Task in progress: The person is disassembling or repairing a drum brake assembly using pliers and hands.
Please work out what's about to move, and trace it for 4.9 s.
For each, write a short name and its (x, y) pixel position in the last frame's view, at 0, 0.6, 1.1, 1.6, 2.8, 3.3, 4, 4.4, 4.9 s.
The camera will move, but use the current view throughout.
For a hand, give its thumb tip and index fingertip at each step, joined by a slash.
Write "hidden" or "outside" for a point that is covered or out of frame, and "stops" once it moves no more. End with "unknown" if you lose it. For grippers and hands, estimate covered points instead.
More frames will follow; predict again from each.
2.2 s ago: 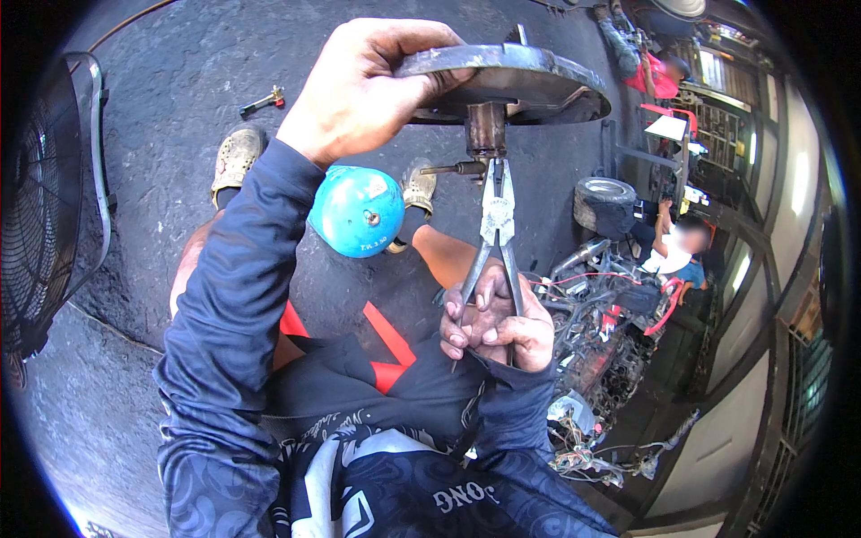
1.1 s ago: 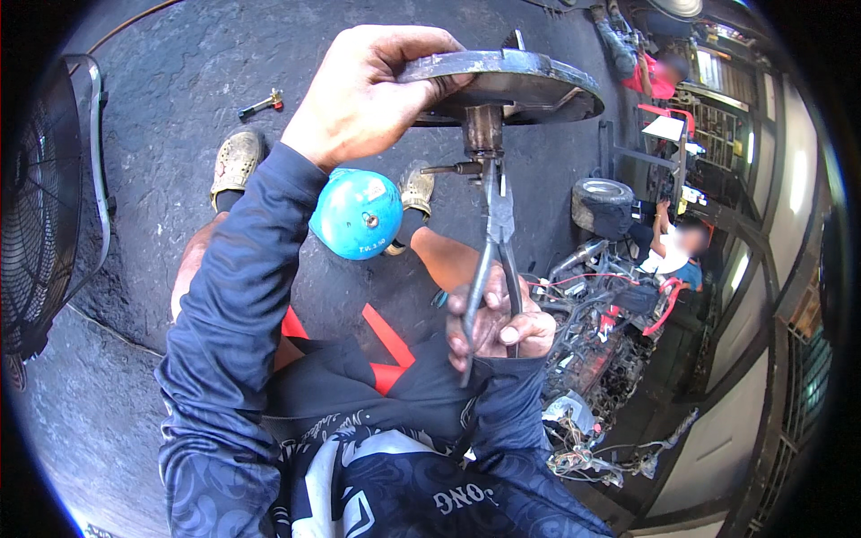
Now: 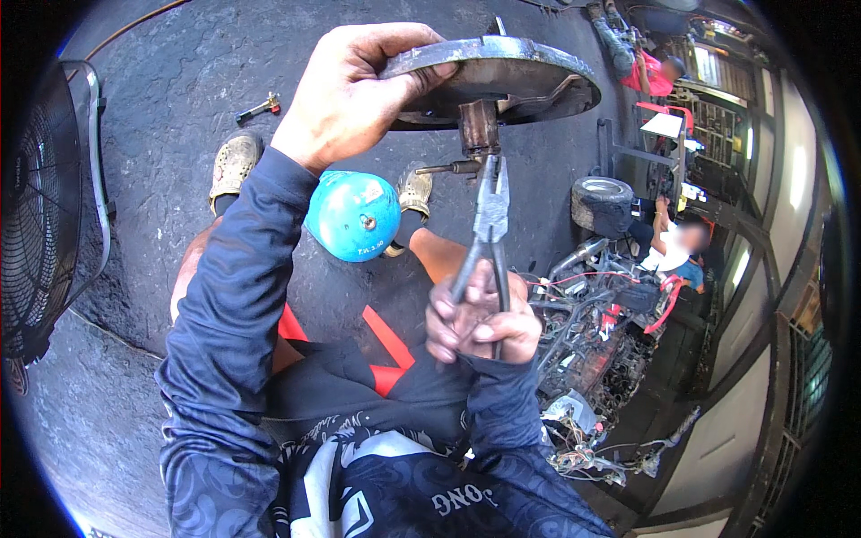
round black metal plate with brass valve: (487, 83) (488, 87) (488, 86) (491, 86) (430, 112) (464, 117) (454, 105) (443, 103) (451, 105)
steel combination pliers: (490, 237) (489, 236) (490, 237) (496, 244) (545, 256) (586, 161) (573, 133) (555, 116) (563, 118)
left hand: (446, 78)/(449, 65) (450, 82)/(449, 69) (447, 82)/(449, 69) (448, 81)/(450, 70) (415, 88)/(410, 71) (432, 87)/(424, 80) (434, 81)/(407, 67) (425, 77)/(408, 66) (431, 81)/(409, 70)
right hand: (513, 340)/(491, 295) (498, 345)/(474, 295) (502, 342)/(475, 293) (511, 344)/(485, 300) (552, 343)/(529, 292) (641, 218)/(621, 174) (645, 177)/(606, 151) (627, 159)/(607, 133) (643, 158)/(613, 128)

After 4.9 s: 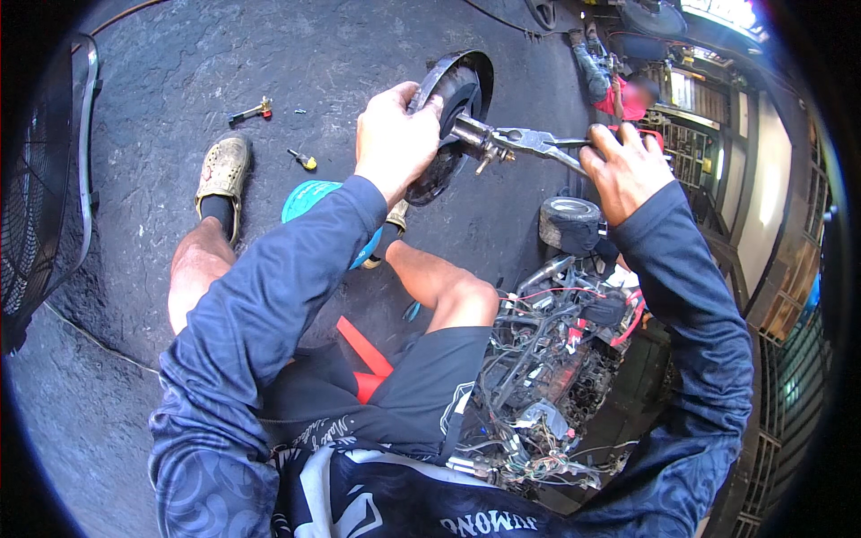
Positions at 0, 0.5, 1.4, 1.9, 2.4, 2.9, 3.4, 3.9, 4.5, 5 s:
round black metal plate with brass valve: (449, 125) (457, 123) (327, 28) (369, 26) (410, 56) (429, 142) (427, 111) (434, 107) (418, 116) (424, 118)
steel combination pliers: (553, 145) (565, 155) (391, 160) (398, 145) (406, 130) hidden hidden hidden hidden hidden
left hand: (435, 102)/(413, 89) (440, 102)/(415, 87) outside (339, 5)/(340, 8) (387, 36)/(375, 35) (420, 120)/(399, 114) (411, 97)/(385, 91) (419, 93)/(409, 89) (379, 94)/(379, 92) (387, 95)/(382, 95)
right hand: (617, 181)/(593, 155) (618, 192)/(589, 176) (403, 197)/(404, 184) (397, 130)/(410, 123) unknown

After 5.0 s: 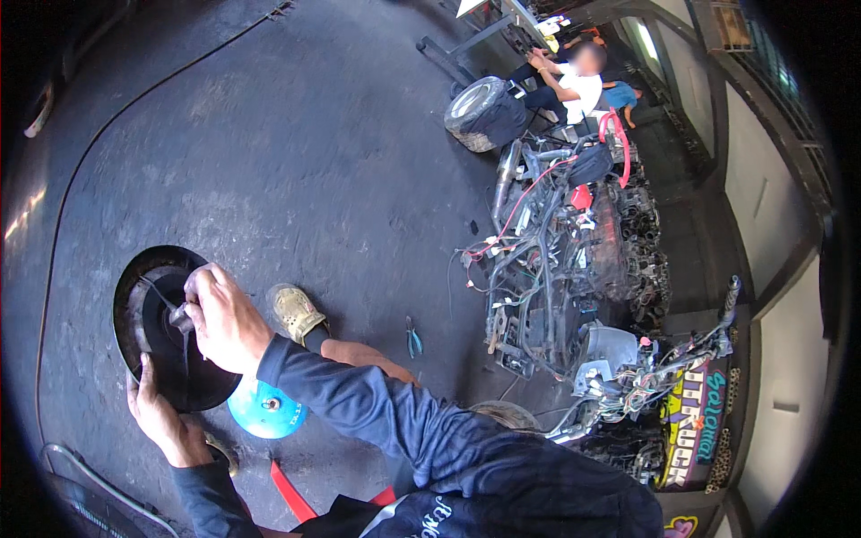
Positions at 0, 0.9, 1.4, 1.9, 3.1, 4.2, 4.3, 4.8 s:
left hand: (141, 356)/(144, 346) (141, 361)/(139, 345) (151, 353)/(147, 339) (158, 349)/(154, 335) stops
right hand: (192, 305)/(197, 292) (187, 305)/(198, 300) (203, 304)/(215, 297) (214, 298)/(222, 290) (215, 304)/(223, 294) stops

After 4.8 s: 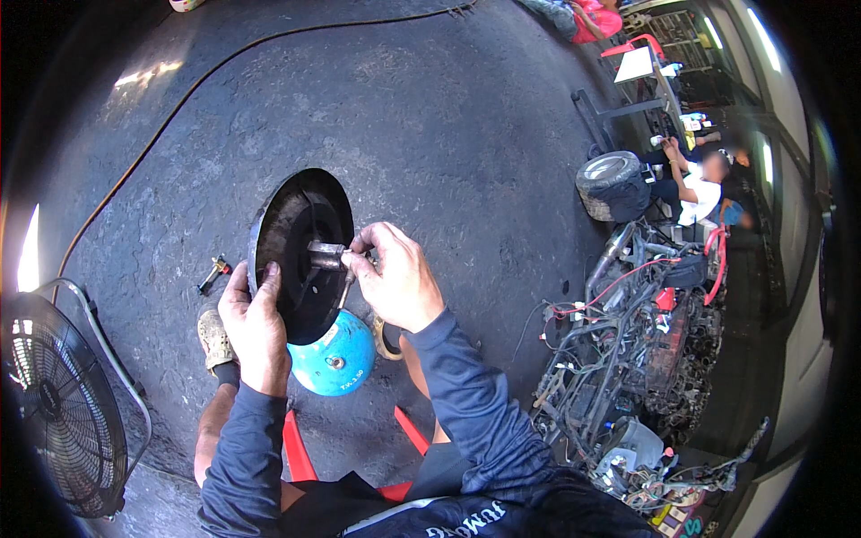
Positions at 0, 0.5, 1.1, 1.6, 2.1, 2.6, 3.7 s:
round black metal plate with brass valve: (301, 256) (302, 254) (299, 250) (298, 251) (299, 252) (300, 252) (139, 244)
small metal screw: hidden hidden hidden hidden (349, 246) (356, 241) (304, 272)
right hand: (355, 255)/(365, 249) (350, 255)/(362, 244) (351, 251)/(362, 243) (352, 250)/(365, 243) (352, 253)/(359, 243) (363, 250)/(364, 239) (318, 257)/(325, 249)

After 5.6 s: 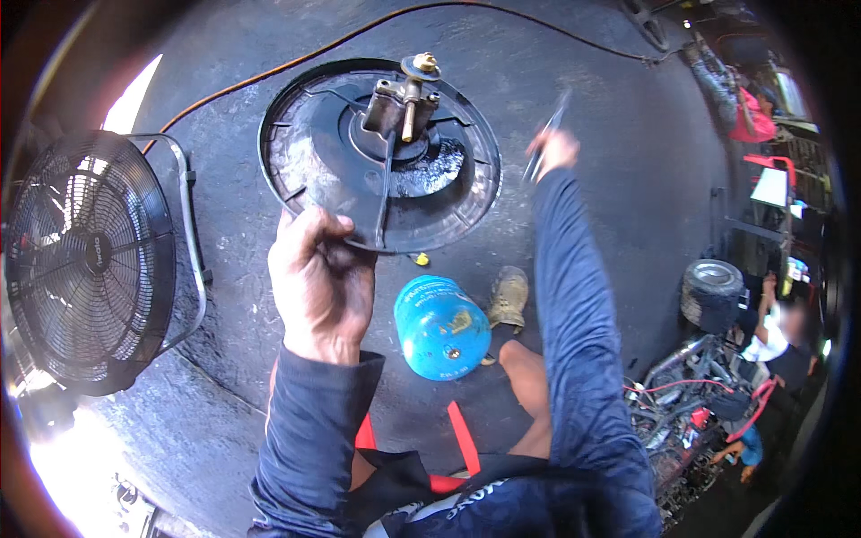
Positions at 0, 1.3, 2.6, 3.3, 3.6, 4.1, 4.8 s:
round black metal plate with brass valve: (379, 155) (474, 173) (489, 201) (406, 192) (387, 192) (497, 246) (516, 234)
steel combination pliers: (550, 132) (582, 242) (554, 238) (520, 276) (499, 262) hidden hidden
left hand: (330, 219)/(326, 205) (407, 196)/(402, 180) (446, 206)/(452, 200) (365, 191)/(369, 193) (342, 186)/(349, 189) (450, 232)/(459, 225) (489, 229)/(494, 214)
right hand: (544, 133)/(540, 130) (586, 303)/(590, 262) (557, 294)/(559, 270) (511, 287)/(516, 275) (501, 284)/(514, 263) (555, 273)/(562, 260) (578, 237)/(574, 230)

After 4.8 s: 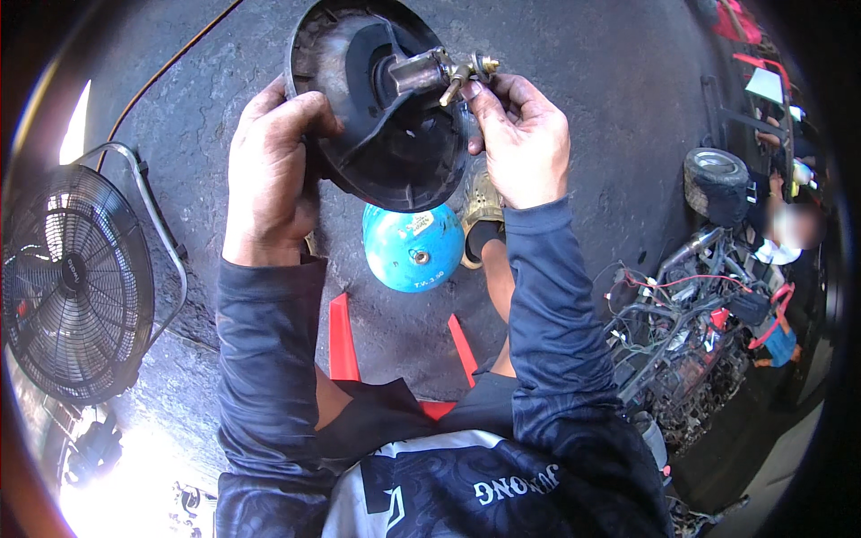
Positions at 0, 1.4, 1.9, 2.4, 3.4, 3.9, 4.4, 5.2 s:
round black metal plate with brass valve: (378, 104) (371, 109) (382, 101) (394, 96) (410, 93) stops
left hand: (322, 103)/(328, 88) (308, 105)/(313, 96) (304, 95)/(310, 90) (272, 109)/(279, 115) (337, 114)/(342, 73) (349, 116)/(350, 69) (351, 113)/(354, 67) (340, 110)/(347, 70)
right hand: (473, 90)/(472, 86) (478, 87)/(480, 69) (473, 84)/(487, 77) (454, 93)/(465, 88) (502, 94)/(507, 84) (507, 87)/(514, 82) (511, 90)/(519, 80) (501, 85)/(517, 83)

